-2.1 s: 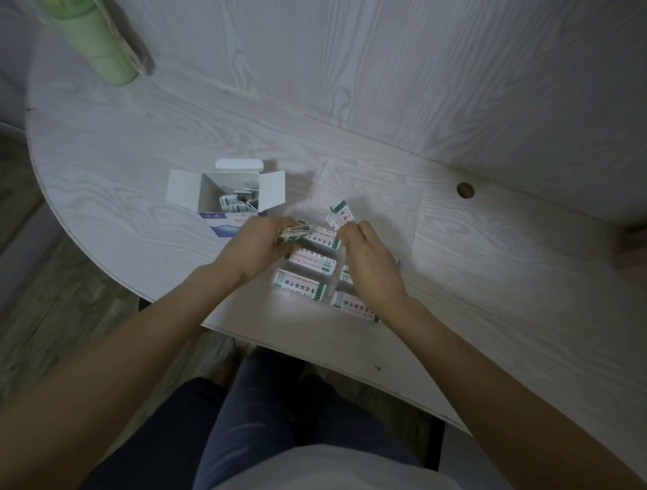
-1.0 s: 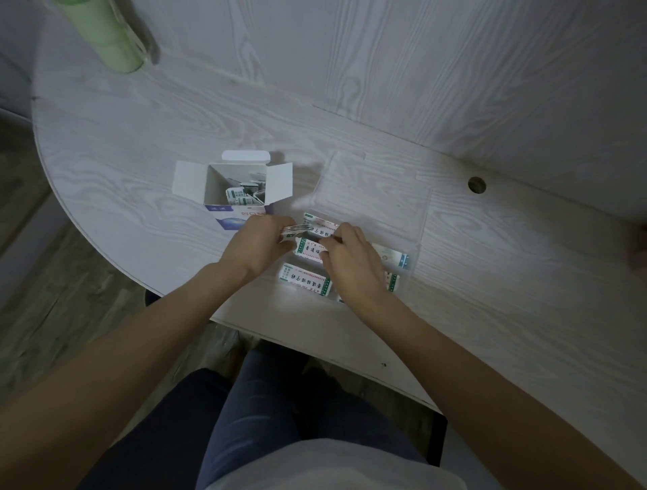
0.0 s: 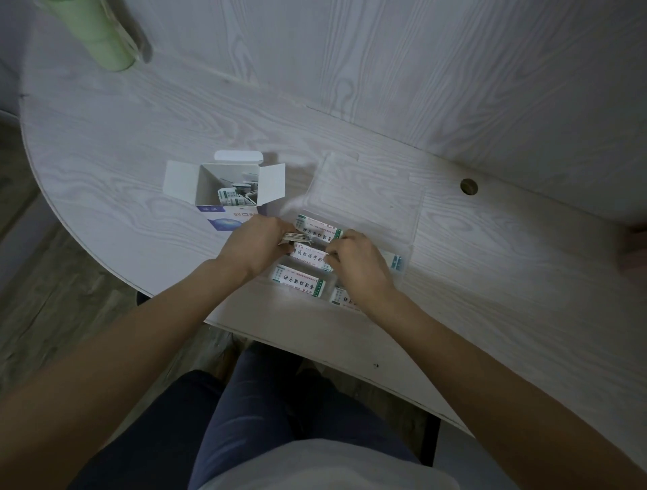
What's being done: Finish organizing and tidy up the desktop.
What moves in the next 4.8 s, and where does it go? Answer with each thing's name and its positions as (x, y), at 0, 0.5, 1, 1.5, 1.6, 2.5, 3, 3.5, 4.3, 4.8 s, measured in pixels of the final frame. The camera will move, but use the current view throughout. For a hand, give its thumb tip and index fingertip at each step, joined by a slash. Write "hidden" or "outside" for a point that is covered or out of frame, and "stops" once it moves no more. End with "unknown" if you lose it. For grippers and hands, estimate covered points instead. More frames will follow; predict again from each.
stack of wrapped bandages: (296, 237) (298, 238) (305, 240) (301, 239) (301, 240) (292, 231) (286, 228) (300, 218) (300, 230) (293, 232)
small bunch of green-and-white bandages: hidden hidden hidden hidden hidden hidden hidden hidden (294, 250) (299, 263)
left hand: (290, 244)/(288, 245) (293, 245)/(288, 244) (302, 245)/(299, 241) (296, 244)/(296, 241) (297, 245)/(299, 239) (297, 243)/(292, 240) (286, 239)/(284, 234) (321, 249)/(319, 227) (301, 232)/(302, 226) (303, 248)/(296, 231)
right hand: (329, 251)/(331, 256) (345, 251)/(340, 263) (341, 256)/(326, 250) (324, 250)/(326, 245) (323, 252)/(322, 242) (324, 254)/(326, 253) (309, 258)/(315, 238) (310, 227)/(312, 214) (315, 242)/(314, 217) (317, 242)/(319, 234)

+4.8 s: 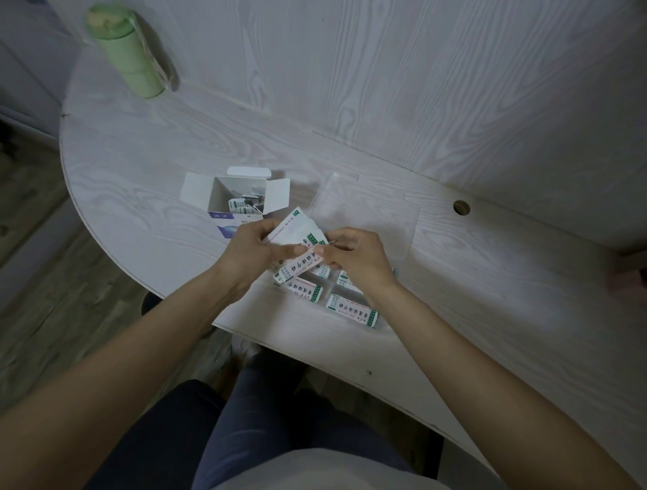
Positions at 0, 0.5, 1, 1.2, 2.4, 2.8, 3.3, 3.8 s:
stack of wrapped bandages: (294, 237) (287, 239) (280, 234) (280, 234) (255, 231) (290, 229) (323, 215) (337, 213)
small bunch of green-and-white bandages: (298, 265) (295, 271) (306, 260) (302, 264) (302, 258) (313, 262) stops
left hand: (303, 252)/(297, 237) (307, 256)/(296, 232) (291, 261)/(288, 241) (286, 259)/(286, 241) (267, 247)/(265, 247) (305, 235)/(312, 229) (335, 208)/(338, 220) (351, 208)/(353, 218)
right hand: (315, 248)/(318, 241) (308, 253)/(313, 243) (319, 249)/(323, 250) (309, 262)/(306, 251) (304, 276)/(302, 270) (307, 234)/(308, 228) (342, 223)/(345, 218) (352, 221)/(357, 218)

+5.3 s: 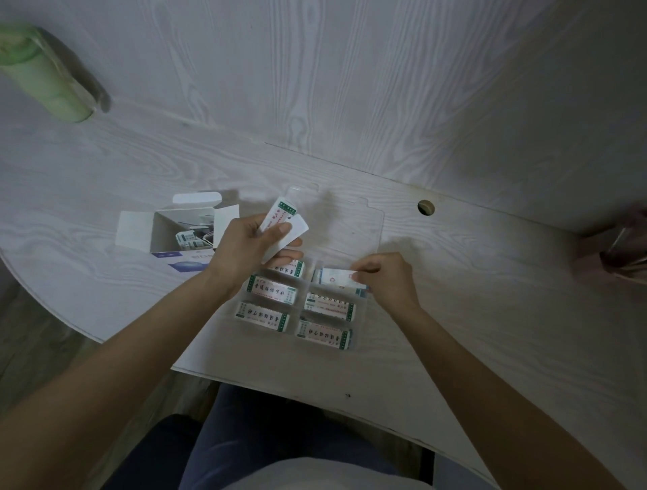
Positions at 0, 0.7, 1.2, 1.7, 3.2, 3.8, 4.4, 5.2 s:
stack of wrapped bandages: (282, 226) (281, 237) (298, 236) (295, 239) (314, 242) (313, 250) (299, 228) (289, 235)
green-and-white wrapped bandage: hidden hidden hidden hidden hidden (317, 269) (337, 255) (334, 281)
green-and-white wrapped bandage: hidden hidden hidden hidden hidden hidden (313, 244) (300, 253)
left hand: (287, 226)/(289, 219) (287, 238)/(291, 233) (304, 238)/(307, 234) (302, 240)/(304, 235) (319, 243)/(327, 252) (326, 253)/(329, 253) (310, 236)/(305, 229) (298, 243)/(292, 236)
right hand: (353, 275)/(351, 267) (357, 276)/(350, 281) (368, 283)/(372, 297) (349, 282)/(354, 286) (333, 254)/(329, 245) (335, 260)/(336, 258) (359, 253)/(356, 249) (348, 276)/(345, 281)

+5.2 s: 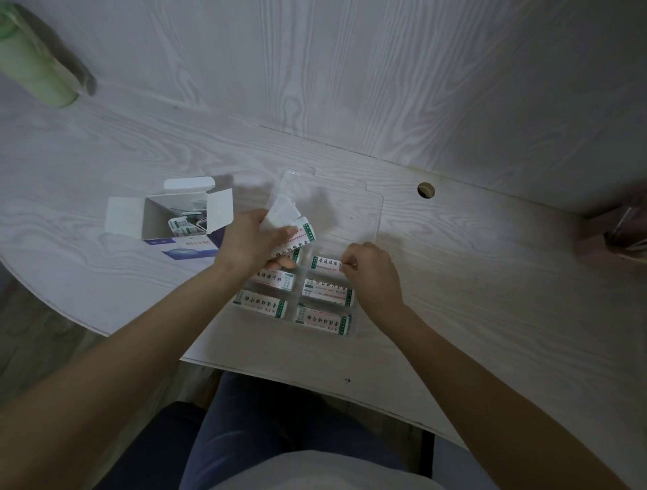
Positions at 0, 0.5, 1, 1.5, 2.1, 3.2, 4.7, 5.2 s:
stack of wrapped bandages: (284, 219) (301, 221) (289, 217) (301, 220) (329, 235) (335, 266) hidden hidden
green-and-white wrapped bandage: (296, 237) (309, 255) (336, 264) (339, 268) (339, 268) hidden hidden hidden
left hand: (294, 227)/(288, 220) (319, 237)/(312, 224) (297, 221)/(291, 213) (312, 226)/(306, 218) (332, 225)/(335, 260) (313, 252)/(327, 242) (176, 244)/(159, 182) (167, 244)/(170, 199)
right hand: (347, 261)/(343, 266) (324, 242)/(323, 227) (356, 255)/(350, 258) (340, 219)/(334, 231) (337, 230)/(334, 230) (352, 256)/(346, 259) (208, 200)/(199, 190) (191, 221)/(185, 208)

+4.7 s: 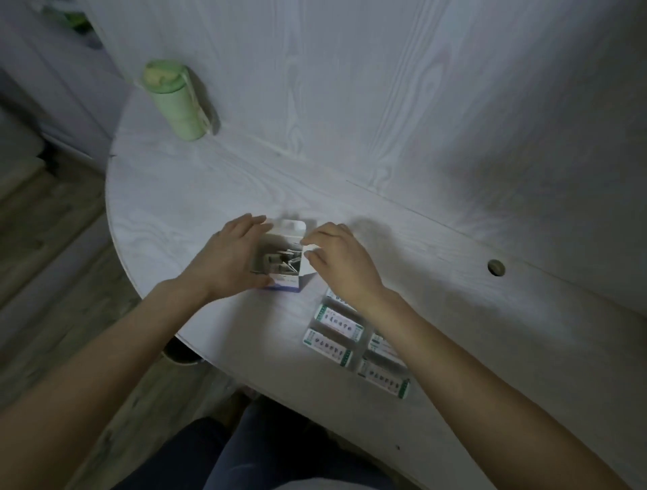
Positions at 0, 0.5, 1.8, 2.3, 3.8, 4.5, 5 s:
bundle of wrapped bandages: (284, 262) (276, 261) (287, 213) (350, 244) (378, 257) (383, 258) (357, 262)
green-and-white wrapped bandage: hidden hidden hidden hidden (402, 281) (417, 301) (410, 325)
green-and-white wrapped bandage: hidden hidden hidden hidden hidden (411, 272) (379, 276)
green-and-white wrapped bandage: hidden hidden hidden hidden (359, 244) (363, 249) (340, 257)
left hand: (272, 279)/(269, 223) (263, 277)/(272, 238) (293, 233)/(291, 239) (348, 236)/(364, 262) (380, 279)/(380, 271) (392, 275)/(388, 270) (366, 278)/(357, 269)
right hand: (310, 248)/(302, 237) (285, 259)/(280, 246) (294, 210)/(288, 205) (359, 249)/(359, 235) (411, 275)/(412, 270) (421, 295)/(423, 288) (417, 321)/(414, 317)

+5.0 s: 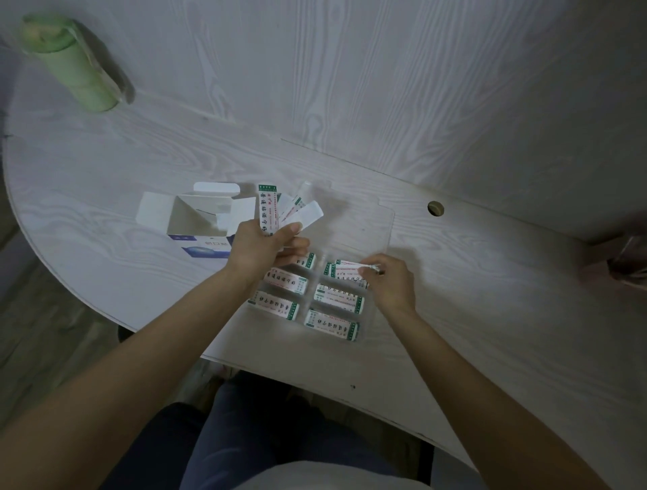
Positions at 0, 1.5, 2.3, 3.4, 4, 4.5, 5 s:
bundle of wrapped bandages: (285, 210) (313, 209) (321, 215) (308, 215) (338, 234) (315, 220) (315, 222)
green-and-white wrapped bandage: (302, 217) (354, 255) (350, 272) hidden hidden hidden hidden
green-and-white wrapped bandage: hidden (323, 218) (331, 232) (342, 272) (351, 274) (351, 274) hidden
green-and-white wrapped bandage: (268, 208) (298, 199) (310, 206) (295, 201) (332, 217) (357, 236) (343, 273)
left hand: (297, 225)/(289, 219) (320, 210)/(328, 226) (329, 223)/(332, 230) (312, 209)/(319, 217) (345, 239)/(344, 240) (323, 223)/(321, 225) (324, 225)/(320, 227)
right hand: (361, 267)/(357, 263) (362, 257)/(362, 252) (343, 221)/(345, 209) (353, 268)/(353, 268) (334, 212)/(338, 203) (373, 237)/(373, 233) (358, 268)/(357, 271)

